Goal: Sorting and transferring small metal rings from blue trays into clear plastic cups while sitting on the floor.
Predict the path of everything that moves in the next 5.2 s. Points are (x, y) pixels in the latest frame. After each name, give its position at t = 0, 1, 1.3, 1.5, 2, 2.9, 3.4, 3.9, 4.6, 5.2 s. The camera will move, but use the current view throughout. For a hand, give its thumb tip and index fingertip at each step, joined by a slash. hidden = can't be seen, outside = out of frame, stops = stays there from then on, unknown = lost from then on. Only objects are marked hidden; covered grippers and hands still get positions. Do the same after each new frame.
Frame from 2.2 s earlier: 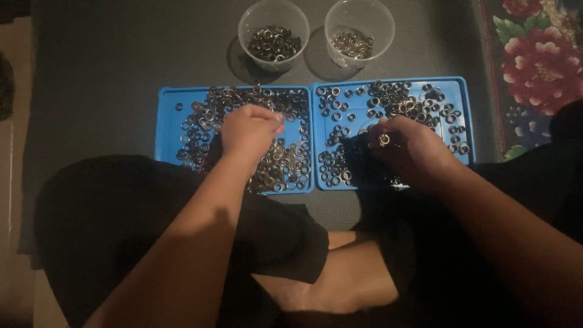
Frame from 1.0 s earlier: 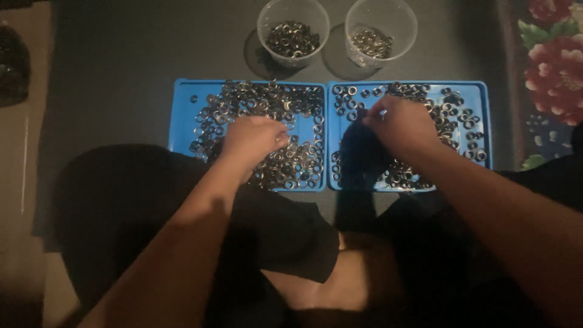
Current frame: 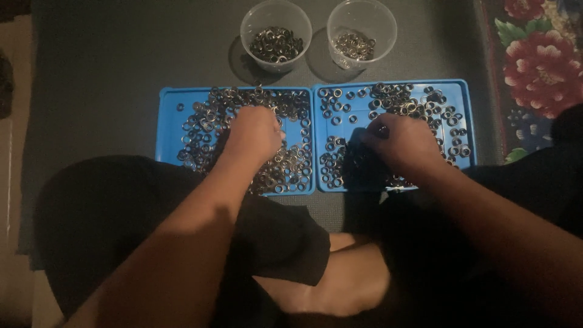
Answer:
small bunch of silver metal rings: (382, 130) (367, 65) (363, 45) (360, 32) hidden hidden hidden hidden hidden hidden
small bunch of silver metal rings: hidden hidden hidden hidden hidden hidden hidden hidden (234, 128) (245, 122)
left hand: (276, 135)/(277, 135) (336, 40)/(338, 49) (343, 26)/(338, 36) (344, 36)/(340, 35) (296, 114)/(289, 108) (283, 133)/(274, 120) (300, 132)/(291, 124) (256, 131)/(257, 126) (236, 130)/(233, 125) (255, 124)/(248, 119)
right hand: (369, 143)/(369, 135) (365, 70)/(360, 60) (365, 40)/(352, 29) (369, 35)/(355, 19) (395, 120)/(383, 109) (382, 152)/(374, 143) (381, 153)/(373, 144) (383, 159)/(374, 143) stops

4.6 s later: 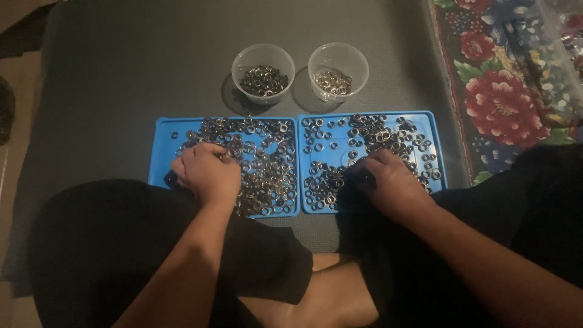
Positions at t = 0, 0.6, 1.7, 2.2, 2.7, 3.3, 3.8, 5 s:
small bunch of silver metal rings: (224, 157) (235, 151) (246, 145) hidden hidden hidden hidden (256, 161)
left hand: (226, 159)/(223, 153) (245, 153)/(238, 148) (249, 152)/(246, 145) (246, 167)/(246, 162) (250, 156)/(247, 153) (249, 153)/(247, 150) (258, 154)/(257, 148) (267, 168)/(262, 163)
right hand: (371, 187)/(359, 172) (367, 185)/(358, 173) (365, 187)/(358, 173) (362, 186)/(357, 172) (366, 187)/(358, 172) (366, 182)/(363, 169) (400, 152)/(395, 147) (390, 153)/(380, 145)

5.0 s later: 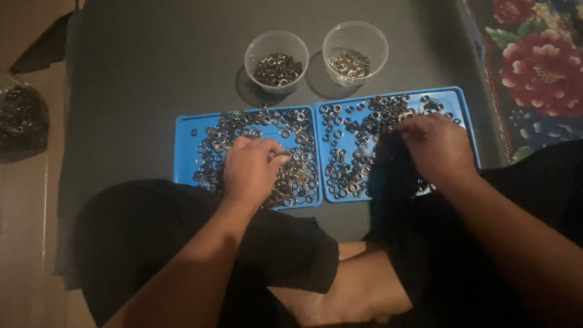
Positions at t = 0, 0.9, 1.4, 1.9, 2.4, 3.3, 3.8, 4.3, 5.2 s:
small bunch of silver metal rings: (272, 156) (271, 158) (272, 159) (272, 161) (272, 161) (239, 150) (244, 149) hidden hidden
left hand: (283, 162)/(278, 157) (284, 164)/(276, 160) (284, 165)/(278, 162) (282, 167)/(279, 165) (282, 164)/(281, 163) (247, 148)/(245, 148) (258, 146)/(254, 145) (274, 156)/(273, 154) (281, 162)/(279, 153)
right hand: (411, 137)/(399, 129) (371, 170)/(371, 162) (389, 166)/(381, 158) (383, 170)/(377, 161) (387, 162)/(371, 153) (369, 170)/(368, 166) (376, 167)/(370, 160) stops

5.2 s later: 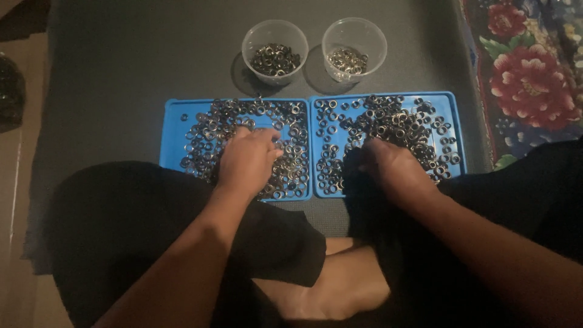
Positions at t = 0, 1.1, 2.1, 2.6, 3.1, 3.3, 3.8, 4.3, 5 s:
small bunch of silver metal rings: hidden (243, 136) (250, 132) (254, 130) hidden hidden hidden hidden (253, 135)
left hand: (277, 152)/(276, 143) (252, 137)/(249, 135) (263, 138)/(261, 132) (267, 131)/(264, 129) (271, 146)/(270, 142) (273, 150)/(274, 146) (275, 152)/(272, 149) (266, 146)/(257, 148) (269, 137)/(265, 132)

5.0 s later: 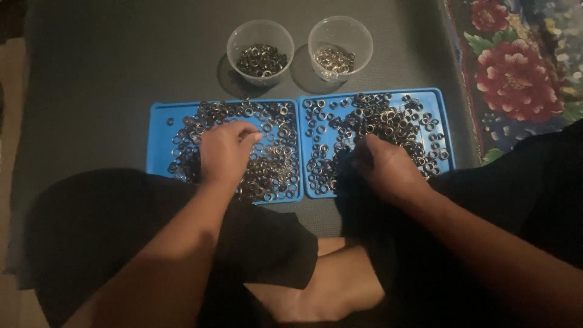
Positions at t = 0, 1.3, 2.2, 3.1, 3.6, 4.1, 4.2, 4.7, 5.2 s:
small bunch of silver metal rings: (243, 136) hidden (260, 142) (332, 62) (339, 59) hidden hidden hidden hidden
left hand: (259, 138)/(255, 133) (259, 139)/(255, 134) (274, 141)/(271, 137) (336, 65)/(331, 66) (337, 59)/(339, 51) (262, 142)/(258, 143) (266, 135)/(258, 136) (258, 135)/(254, 135) (260, 143)/(258, 143)
right hand: (359, 166)/(362, 155) (357, 163)/(357, 152) (353, 162)/(352, 157) (354, 166)/(353, 157) (355, 164)/(351, 157) (355, 90)/(359, 82) (357, 78)/(360, 69) (377, 75)/(383, 83) (363, 56)/(344, 41)

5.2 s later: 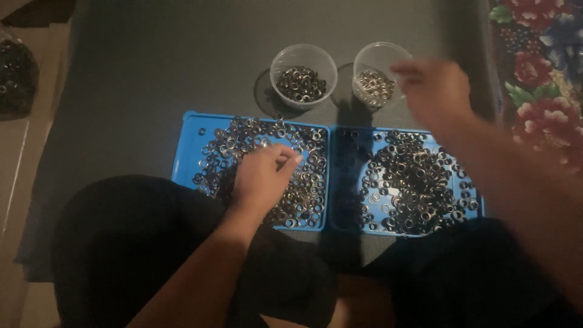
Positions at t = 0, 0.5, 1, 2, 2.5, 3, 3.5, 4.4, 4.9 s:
left hand: (296, 161)/(293, 160) (309, 197)/(309, 183) (299, 183)/(296, 184) (303, 180)/(302, 179) (303, 189)/(297, 187) (292, 169)/(275, 168) (308, 203)/(303, 197) (275, 158)/(263, 155) (285, 215)/(257, 176)
right hand: (415, 90)/(396, 71) (384, 214)/(373, 190) (393, 202)/(383, 191) (391, 195)/(391, 192) (390, 217)/(389, 203) (406, 208)/(402, 202) (392, 209)/(395, 202) (401, 196)/(402, 186) (400, 199)/(400, 189)

